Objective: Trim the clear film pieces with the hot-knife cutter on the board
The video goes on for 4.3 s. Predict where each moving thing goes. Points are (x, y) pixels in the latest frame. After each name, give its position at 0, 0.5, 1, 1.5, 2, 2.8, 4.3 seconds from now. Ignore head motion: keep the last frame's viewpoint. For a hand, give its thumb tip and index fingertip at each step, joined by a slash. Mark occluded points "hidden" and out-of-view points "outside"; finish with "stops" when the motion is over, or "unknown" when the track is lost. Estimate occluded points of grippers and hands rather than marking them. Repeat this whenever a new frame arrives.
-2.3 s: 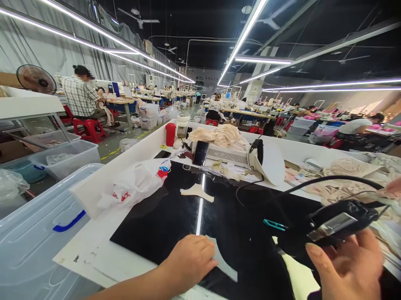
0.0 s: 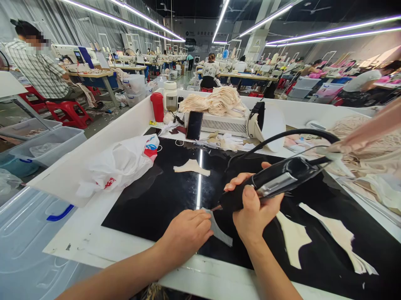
black hot-knife cutter: (269, 183) (262, 182) (261, 181) (258, 180) (255, 176) (326, 222) (322, 220)
clear film piece: (215, 226) (214, 226) (215, 226) (215, 226) (215, 227) (212, 224) (206, 217)
left hand: (213, 231)/(212, 228) (213, 232)/(212, 226) (213, 231)/(212, 226) (213, 231)/(212, 226) (217, 239)/(212, 228) (215, 241)/(216, 228) (224, 260)/(228, 239)
right hand: (242, 183)/(263, 164) (236, 182)/(258, 164) (236, 184)/(258, 165) (235, 181)/(254, 163) (229, 182)/(250, 168) (276, 222)/(306, 194) (274, 217)/(308, 194)

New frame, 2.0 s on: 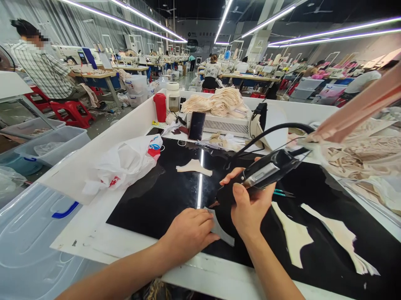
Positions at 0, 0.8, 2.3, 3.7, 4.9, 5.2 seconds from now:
black hot-knife cutter: (258, 176) (326, 219) (319, 217) (263, 195) (239, 191) (236, 189)
clear film piece: (217, 226) (214, 223) (208, 216) (206, 221) (202, 225) (201, 224)
left hand: (219, 237)/(214, 227) (218, 240)/(218, 227) (226, 258)/(230, 239) (187, 226)/(189, 217) (182, 229)/(188, 226) (182, 231)/(188, 227)
right hand: (232, 181)/(253, 168) (279, 221)/(309, 194) (276, 216)/(310, 194) (232, 199)/(248, 180) (209, 196)/(224, 180) (207, 194)/(222, 179)

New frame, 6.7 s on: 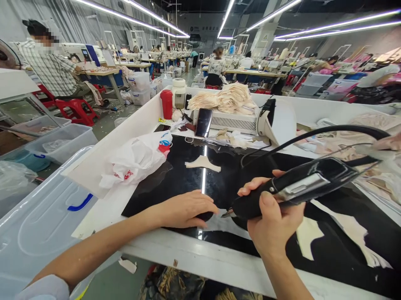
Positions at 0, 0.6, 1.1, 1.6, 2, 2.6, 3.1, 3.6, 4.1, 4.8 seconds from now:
black hot-knife cutter: (293, 187) (285, 186) (281, 186) (279, 195) (270, 199) (312, 193) (277, 177) (274, 181) (276, 187) (280, 200)
clear film piece: (222, 223) (222, 222) (222, 224) (219, 225) (214, 226) (208, 207) (206, 209) (207, 211) (208, 211) (209, 213)
left hand: (208, 229)/(220, 216) (209, 240)/(225, 215) (209, 244)/(226, 214) (206, 244)/(228, 213) (207, 244)/(227, 211) (198, 194)/(198, 198) (210, 231)/(218, 204) (210, 233)/(220, 204) (211, 234)/(220, 206) (211, 237)/(220, 204)
right hand: (259, 189)/(276, 175) (251, 189)/(268, 176) (248, 190)/(263, 178) (244, 198)/(257, 184) (235, 203)/(248, 187) (273, 193)/(287, 180) (249, 179)/(267, 167) (245, 182)/(262, 171) (245, 187)/(261, 174) (246, 201)/(261, 185)

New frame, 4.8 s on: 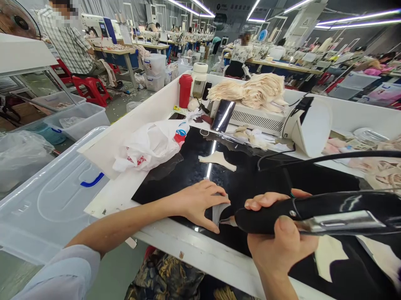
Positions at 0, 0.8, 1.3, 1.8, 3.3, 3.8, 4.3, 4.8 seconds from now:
black hot-knife cutter: (323, 217) (338, 210) (344, 205) (355, 209) (339, 205) (348, 210) (359, 224) (359, 222)
clear film piece: (218, 211) (228, 201) (228, 210) (229, 211) (230, 214) (230, 214) (233, 218) (231, 219)
left hand: (218, 235)/(231, 204) (222, 218)/(226, 206) (223, 218)/(221, 215) (220, 217)/(225, 218) (225, 221)/(234, 220) (224, 222)/(234, 220) (227, 224)/(233, 223) (225, 225)/(236, 224)
right hand: (275, 210)/(293, 194) (289, 201)/(313, 192) (299, 197)/(325, 190) (307, 199)/(331, 191) (298, 200)/(318, 190) (304, 206)/(329, 194) (310, 214)/(334, 203) (310, 213)/(335, 203)

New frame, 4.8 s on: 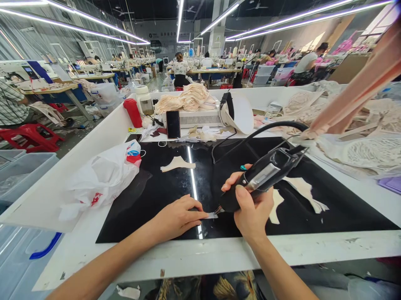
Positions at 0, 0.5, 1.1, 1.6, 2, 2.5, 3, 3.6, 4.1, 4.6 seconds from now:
black hot-knife cutter: (258, 177) (244, 175) (240, 177) (224, 175) (200, 177) (203, 179) (213, 174) (207, 183) (189, 194) (239, 176)
clear film piece: (204, 214) (201, 215) (199, 215) (200, 207) (200, 206) (201, 205) (200, 206) (201, 207) (199, 208) (202, 213)
left hand: (200, 222)/(209, 217) (198, 225)/(208, 220) (199, 226)/(208, 220) (192, 214)/(197, 212) (193, 220)/(200, 215) (193, 220)/(200, 216) (194, 219)/(201, 214) (192, 231)/(204, 217) (193, 232)/(204, 218) (200, 229)/(206, 220)
right hand: (234, 184)/(246, 169) (227, 183)/(238, 169) (226, 183)/(236, 169) (228, 176)/(239, 162) (216, 181)/(228, 166) (218, 183)/(230, 168) (221, 178)/(234, 165) (217, 186)/(229, 171) (210, 196)/(221, 178) (237, 179)/(250, 165)

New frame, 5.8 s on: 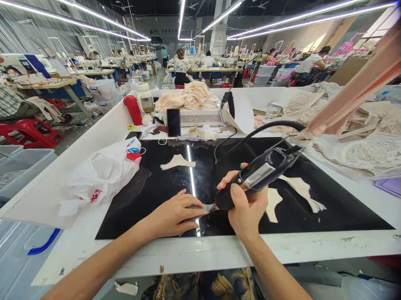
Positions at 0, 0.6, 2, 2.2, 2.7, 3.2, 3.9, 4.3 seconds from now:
black hot-knife cutter: (254, 176) (271, 174) (296, 154) stops
clear film piece: (202, 209) (205, 208) (190, 209) (185, 198) (178, 164) (177, 162) stops
left hand: (198, 228)/(208, 215) (197, 227)/(208, 215) (191, 202)/(193, 201) (186, 195)/(187, 187) (176, 164)/(177, 156) (174, 162)/(177, 154) (173, 159)/(174, 152) (207, 190)/(215, 190)
right hand: (231, 183)/(244, 168) (245, 179)/(259, 165) (200, 197)/(197, 194) (196, 192)/(198, 195) (187, 166)/(186, 169) (183, 165)/(186, 164) (180, 215)/(178, 213) (267, 211)/(262, 210)

